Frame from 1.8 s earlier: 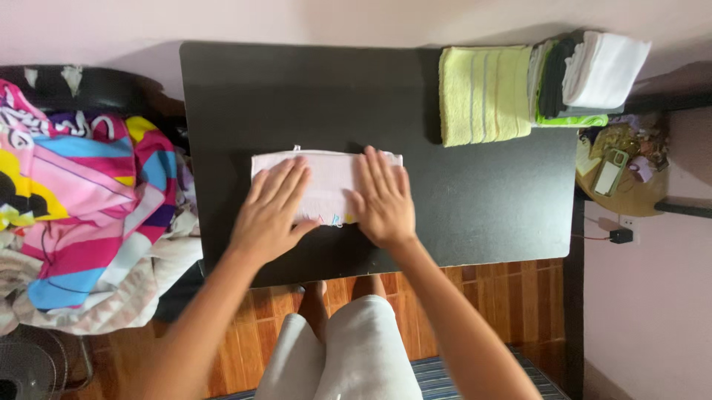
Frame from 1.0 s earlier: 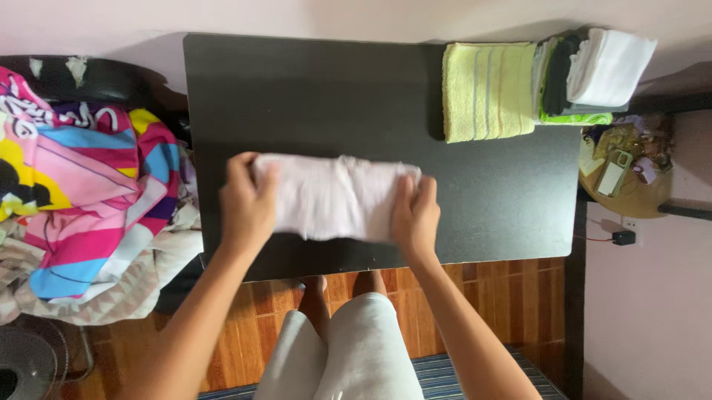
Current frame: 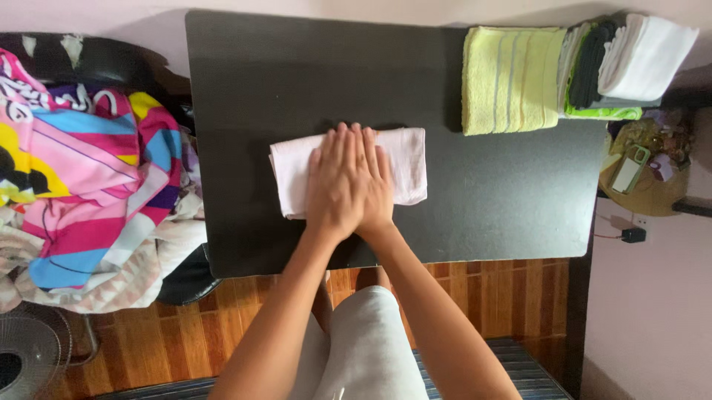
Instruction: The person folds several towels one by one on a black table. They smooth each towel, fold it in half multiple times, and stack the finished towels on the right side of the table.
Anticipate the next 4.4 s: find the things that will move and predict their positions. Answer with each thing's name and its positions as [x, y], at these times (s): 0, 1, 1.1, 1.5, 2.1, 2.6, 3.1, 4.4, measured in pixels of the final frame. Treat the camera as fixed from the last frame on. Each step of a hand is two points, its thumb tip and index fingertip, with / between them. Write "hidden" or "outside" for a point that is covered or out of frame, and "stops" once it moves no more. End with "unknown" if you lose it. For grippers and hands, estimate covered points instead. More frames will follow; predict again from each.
pale pink towel: [348, 172] [340, 177] [338, 185] [355, 211] [355, 226] [352, 231] [353, 210] [340, 203]
left hand: [365, 167]/[346, 129] [317, 215]/[291, 159] [323, 251]/[294, 179] [331, 311]/[322, 261] [327, 271]/[349, 254] [329, 282]/[341, 268] [324, 227]/[320, 224] [331, 210]/[326, 172]
right hand: [336, 172]/[350, 131] [362, 169]/[379, 131] [366, 168]/[378, 130] [353, 313]/[331, 242] [369, 283]/[360, 246] [376, 268]/[350, 257] [365, 250]/[366, 227] [347, 206]/[356, 171]

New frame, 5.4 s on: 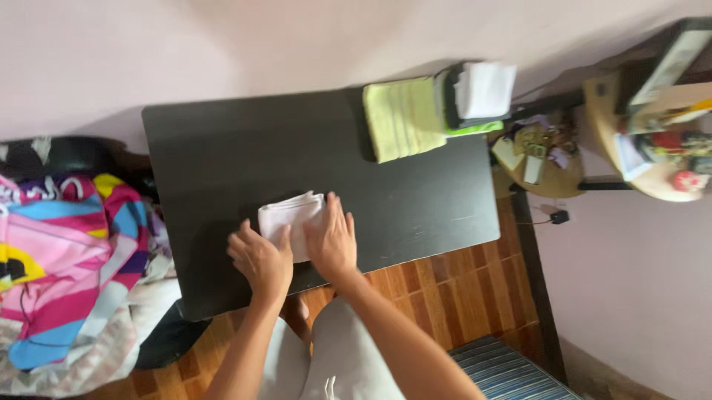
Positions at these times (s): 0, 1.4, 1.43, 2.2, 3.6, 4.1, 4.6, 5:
pale pink towel: [294, 227] [456, 93] [456, 93] [456, 98] [479, 137] [399, 111] [418, 112] [446, 101]
stack of white, black and green towels: [476, 98] [476, 98] [476, 98] [473, 119] hidden [411, 142] [425, 144] [445, 137]
yellow striped towel: [404, 119] [404, 119] [404, 119] [404, 119] [404, 119] [369, 96] [384, 99] [417, 90]
left hand: [286, 235]/[249, 227] [462, 66]/[436, 82] [461, 67]/[436, 83] [460, 68]/[426, 83] [491, 100]/[450, 118] [397, 87]/[368, 113] [415, 87]/[399, 110] [449, 74]/[428, 102]
right hand: [308, 226]/[331, 195] [481, 70]/[483, 90] [481, 67]/[485, 88] [479, 70]/[476, 85] [504, 124]/[479, 115] [420, 89]/[427, 96] [438, 88]/[427, 98] [467, 81]/[467, 94]

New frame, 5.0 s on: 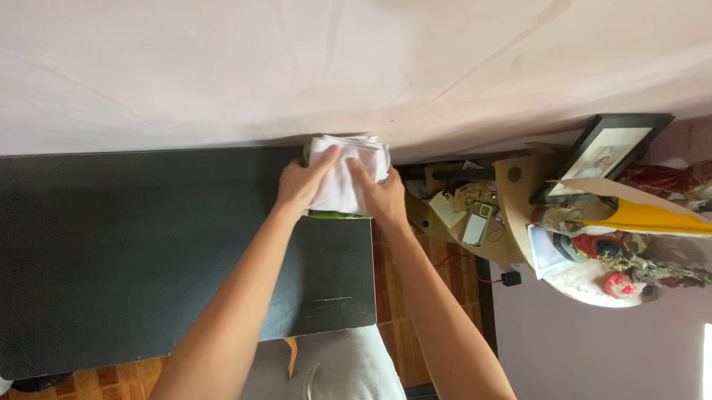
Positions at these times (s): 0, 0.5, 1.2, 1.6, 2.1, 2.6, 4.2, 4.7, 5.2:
pale pink towel: [346, 174] [372, 242] stops
stack of white, black and green towels: [338, 213] [292, 375] stops
yellow striped towel: [308, 159] [335, 232] stops
left hand: [334, 153]/[327, 171] [330, 159]/[299, 149] [357, 189]/[350, 155] [359, 188]/[350, 152] [352, 194]/[342, 158] [350, 195]/[341, 160] outside outside unknown
right hand: [355, 164]/[372, 170] [363, 177]/[382, 160] [329, 198]/[338, 166] [328, 195]/[338, 164] [331, 197]/[336, 162] [360, 193]/[370, 162] unknown

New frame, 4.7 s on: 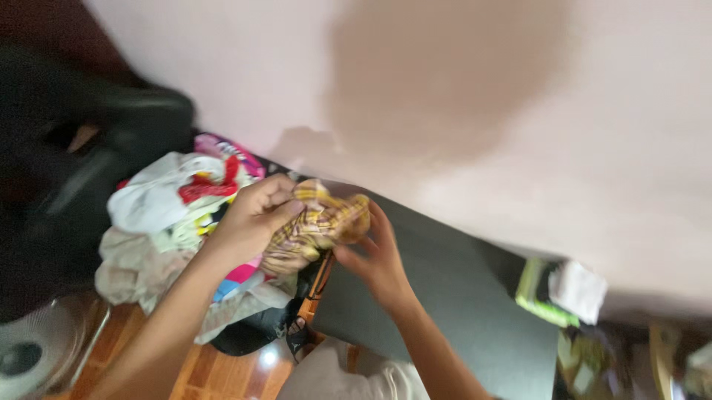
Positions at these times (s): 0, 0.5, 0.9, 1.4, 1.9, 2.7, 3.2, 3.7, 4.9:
pink and yellow plaid cloth: [314, 226] [479, 242] [561, 267] [565, 279] [525, 300] [539, 251] [540, 237] [461, 264] [450, 296]
left hand: [298, 204]/[302, 199] [455, 229]/[447, 203] [476, 165]/[479, 159] [511, 151]/[509, 148] [500, 198]/[496, 189] [452, 157]/[456, 150] [477, 136]/[472, 137] [359, 291]/[370, 285] [387, 249]/[388, 253]
right hand: [346, 252]/[372, 213] [542, 266]/[555, 266] [675, 319]/[709, 285] [673, 362]/[665, 312] [546, 386]/[532, 366] [708, 278]/[694, 281] [684, 262]/[680, 261] [539, 372]/[535, 363] [535, 334]/[532, 329]

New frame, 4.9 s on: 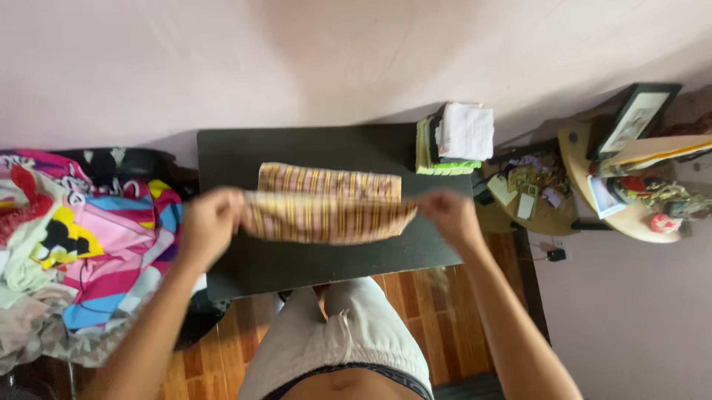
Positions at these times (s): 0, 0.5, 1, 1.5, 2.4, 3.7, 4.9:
pink and yellow plaid cloth: [328, 209] [326, 183] [329, 193] [319, 195] [316, 180] [322, 179] [319, 191]
left hand: [238, 197]/[246, 199] [210, 229]/[213, 225] [262, 272]/[264, 262] [285, 161]/[285, 142] [297, 224]/[298, 206] [284, 142]/[278, 120] [269, 255]/[253, 230]
right hand: [424, 203]/[423, 199] [454, 230]/[450, 222] [403, 259]/[402, 251] [359, 162]/[363, 145] [332, 176]/[341, 153] [367, 138]/[374, 119] [319, 204]/[324, 182]

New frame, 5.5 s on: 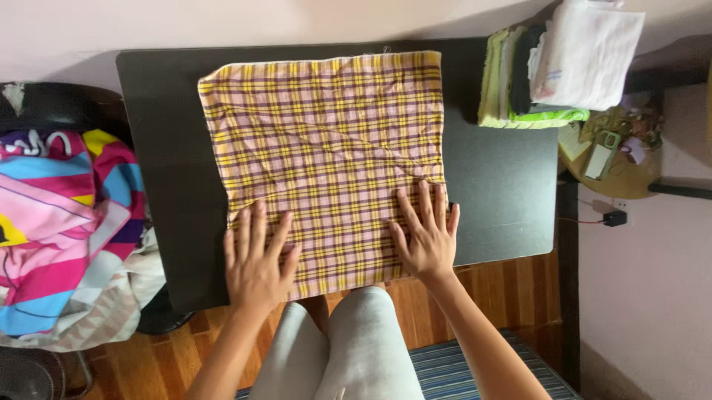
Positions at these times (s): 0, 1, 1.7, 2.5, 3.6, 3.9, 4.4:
pink and yellow plaid cloth: [330, 176] [327, 181] [324, 162] [325, 188] [318, 161] [312, 147] hidden
left hand: [301, 248]/[288, 210] [293, 246]/[274, 214] [252, 101]/[237, 62] [256, 324]/[257, 309] [207, 118]/[201, 114] [128, 122]/[119, 112] unknown
right hand: [394, 225]/[403, 191] [347, 114]/[372, 64] [370, 103]/[394, 57] [443, 265]/[447, 259] [425, 103]/[430, 98] [474, 98]/[480, 91] unknown

